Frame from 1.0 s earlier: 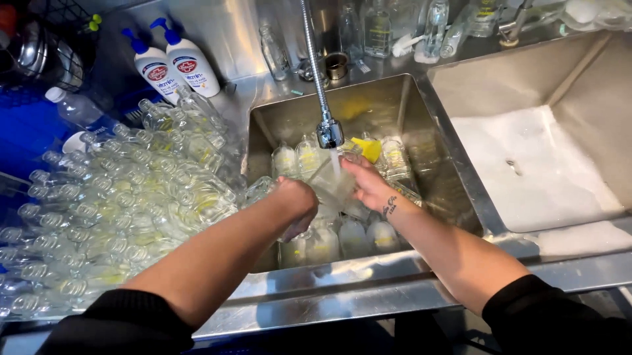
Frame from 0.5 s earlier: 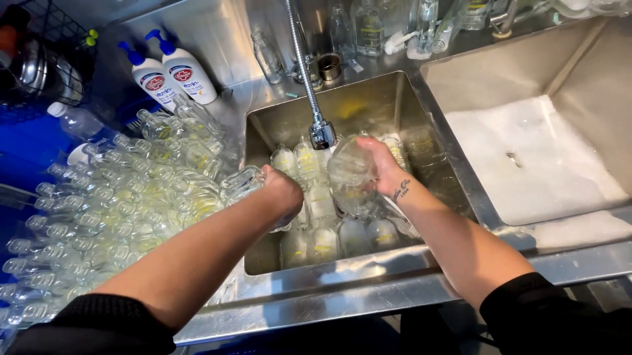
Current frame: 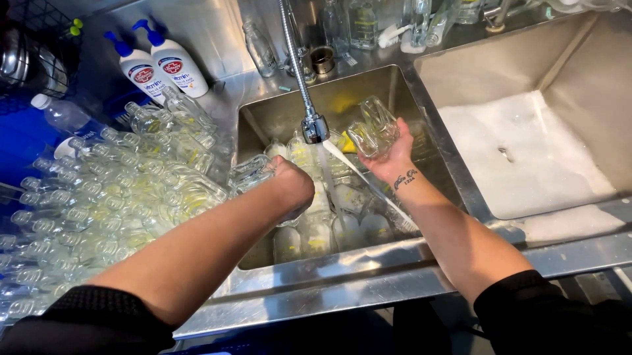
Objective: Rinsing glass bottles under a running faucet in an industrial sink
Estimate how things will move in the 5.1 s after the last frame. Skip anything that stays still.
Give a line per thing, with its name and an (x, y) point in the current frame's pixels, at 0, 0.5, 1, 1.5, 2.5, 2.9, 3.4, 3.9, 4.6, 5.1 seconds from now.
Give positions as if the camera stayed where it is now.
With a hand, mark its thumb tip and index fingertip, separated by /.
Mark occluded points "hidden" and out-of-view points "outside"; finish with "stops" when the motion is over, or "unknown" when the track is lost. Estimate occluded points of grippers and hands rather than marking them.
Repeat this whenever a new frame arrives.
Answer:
clear flat glass bottle with yellow print: (258, 178) (254, 176) (256, 179) (247, 182) (257, 191) (257, 186) (320, 191) (320, 192) (321, 192) (322, 198)
left hand: (291, 211)/(294, 196) (294, 207)/(293, 195) (292, 215)/(291, 200) (273, 222)/(278, 206) (267, 221)/(274, 212) (281, 217)/(305, 195) (334, 204)/(320, 174) stops
right hand: (403, 122)/(381, 136) (396, 122)/(372, 137) (400, 118)/(379, 143) (390, 111)/(379, 130) (394, 116)/(375, 130) (395, 113)/(378, 128) (392, 108)/(381, 123) (384, 109)/(377, 123) (385, 109)/(383, 120) (389, 112)/(388, 122)

